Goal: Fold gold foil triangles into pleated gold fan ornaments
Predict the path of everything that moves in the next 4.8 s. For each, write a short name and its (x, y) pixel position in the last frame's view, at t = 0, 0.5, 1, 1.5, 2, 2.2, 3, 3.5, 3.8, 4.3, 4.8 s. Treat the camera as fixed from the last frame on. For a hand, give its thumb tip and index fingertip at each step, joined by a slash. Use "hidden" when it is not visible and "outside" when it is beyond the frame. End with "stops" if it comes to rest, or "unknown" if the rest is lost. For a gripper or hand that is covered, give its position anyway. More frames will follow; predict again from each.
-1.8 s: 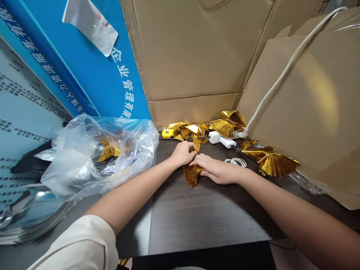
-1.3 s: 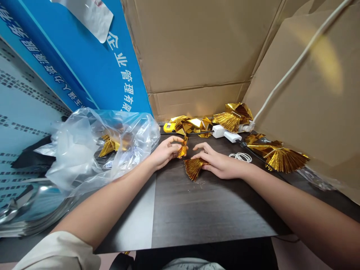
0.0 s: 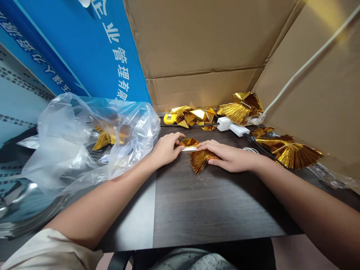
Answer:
left hand: (182, 146)/(184, 139) (187, 154)/(186, 147) (182, 145)/(184, 145) (180, 146)/(186, 143) (188, 150)/(186, 145) (187, 150)/(187, 144) (187, 148)/(187, 139) (186, 149)/(182, 139) (186, 146)/(181, 145) (186, 146)/(179, 140) (184, 144)/(181, 144)
right hand: (207, 161)/(196, 152) (209, 159)/(198, 150) (212, 158)/(200, 149) (209, 159)/(199, 149) (206, 162)/(194, 150) (204, 164)/(192, 151) (206, 166)/(191, 152) (208, 161)/(195, 149) (209, 159)/(196, 149) (210, 159)/(197, 149) (206, 161)/(193, 144)

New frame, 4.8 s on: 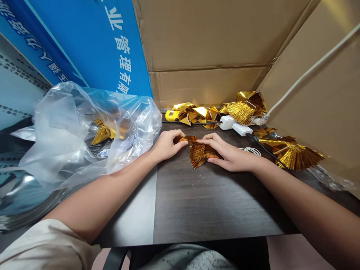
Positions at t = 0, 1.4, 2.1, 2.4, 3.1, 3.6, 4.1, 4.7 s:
pleated gold foil fan bundle: (201, 154) (194, 158) (192, 160) (192, 158) (198, 153) (200, 159) (204, 156) (206, 163)
folded gold foil triangle: hidden hidden hidden hidden hidden (194, 132) (190, 142) (190, 150)
left hand: (186, 141)/(183, 142) (190, 149)/(193, 150) (190, 150)/(187, 151) (188, 144)/(188, 142) (188, 125)/(190, 120) (179, 131)/(178, 125) (181, 147)/(183, 149) (187, 160)/(184, 156)
right hand: (208, 159)/(196, 142) (201, 160)/(191, 146) (199, 159)/(187, 143) (199, 159)/(187, 145) (207, 155)/(195, 141) (208, 160)/(196, 147) (209, 158)/(197, 141) (213, 165)/(200, 154)

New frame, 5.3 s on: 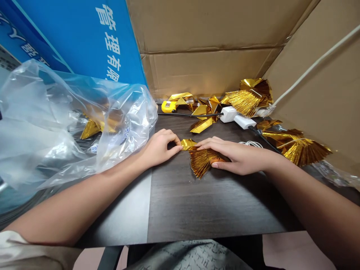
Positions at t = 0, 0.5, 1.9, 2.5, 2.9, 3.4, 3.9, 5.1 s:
pleated gold foil fan bundle: (203, 161) (203, 165) (196, 159) (193, 157) (192, 157) (194, 153) (193, 150) (192, 149)
left hand: (182, 146)/(178, 147) (181, 147)/(178, 146) (185, 147)/(185, 148) (184, 147)/(188, 148) (184, 147)/(186, 149) (201, 165)/(191, 138) (189, 155)/(186, 146) (190, 155)/(184, 135)
right hand: (211, 165)/(196, 152) (212, 167)/(194, 155) (201, 163)/(191, 152) (200, 162)/(187, 140) (201, 161)/(188, 136) (198, 158)/(188, 131) (192, 159)/(190, 133) (191, 155)/(188, 136)

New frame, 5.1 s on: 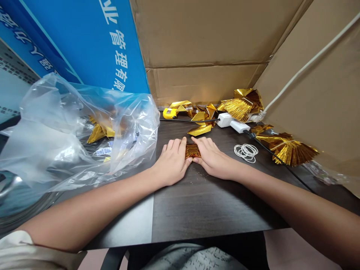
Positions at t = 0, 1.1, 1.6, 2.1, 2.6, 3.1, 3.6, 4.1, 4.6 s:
pleated gold foil fan bundle: (192, 151) (191, 151) (192, 152) (194, 156) (198, 156) (198, 155) (198, 156) (198, 159) (194, 164)
folded gold foil triangle: (200, 130) (200, 130) (200, 130) (198, 124) (186, 143) (188, 146) (189, 146) (186, 150) (189, 145)
left hand: (190, 157)/(185, 139) (189, 154)/(187, 150) (185, 147)/(188, 140) (194, 127)/(195, 125) (182, 136)/(180, 140) (184, 143)/(188, 142) (185, 147)/(187, 145) (179, 147)/(175, 147) (183, 141)/(185, 143)
right hand: (192, 157)/(189, 140) (192, 157)/(188, 147) (195, 156)/(192, 150) (200, 159)/(197, 152) (205, 157)/(198, 151) (204, 158)/(196, 150) (203, 159)/(196, 151) (203, 162)/(195, 153) (201, 167)/(195, 157)

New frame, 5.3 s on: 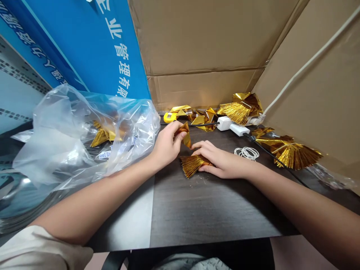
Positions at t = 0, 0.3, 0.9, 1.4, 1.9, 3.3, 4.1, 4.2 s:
pleated gold foil fan bundle: (192, 165) (192, 165) (198, 158) (196, 160) (196, 159) (200, 159) (199, 161) (198, 161)
folded gold foil triangle: (185, 135) (195, 144) (191, 148) (192, 150) hidden hidden hidden hidden
folded gold foil triangle: hidden hidden hidden hidden hidden (201, 117) (190, 149) (190, 148)
left hand: (183, 133)/(186, 135) (183, 142)/(195, 133) (189, 151)/(195, 142) (190, 150)/(193, 151) (191, 151)/(193, 147) (200, 119)/(195, 118) (181, 150)/(182, 151) (182, 151)/(182, 151)
right hand: (198, 169)/(192, 160) (197, 169)/(194, 160) (202, 163)/(198, 156) (201, 164)/(194, 157) (202, 164)/(189, 147) (205, 163)/(199, 154) (204, 165)/(197, 156) (204, 165)/(196, 155)

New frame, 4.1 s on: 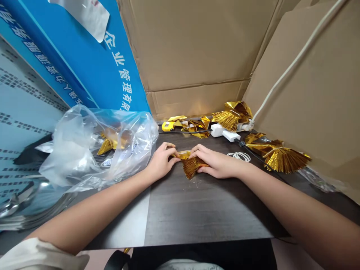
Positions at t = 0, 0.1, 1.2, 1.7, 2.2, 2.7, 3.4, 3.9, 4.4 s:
pleated gold foil fan bundle: (192, 167) (191, 167) (190, 174) (186, 179) (188, 175) (187, 171) stops
folded gold foil triangle: (184, 155) (184, 155) (181, 156) (176, 157) (182, 154) (182, 156) hidden hidden hidden
left hand: (177, 157)/(177, 157) (177, 158)/(178, 158) (172, 152)/(175, 154) (171, 155)/(180, 150) (178, 157)/(181, 153) (181, 160)/(183, 158) (180, 160)/(183, 156) stops
right hand: (197, 170)/(190, 162) (197, 170)/(190, 161) (195, 176)/(188, 168) (191, 182)/(182, 174) (192, 179)/(185, 170) (191, 176)/(185, 165) (190, 174)/(180, 157) stops

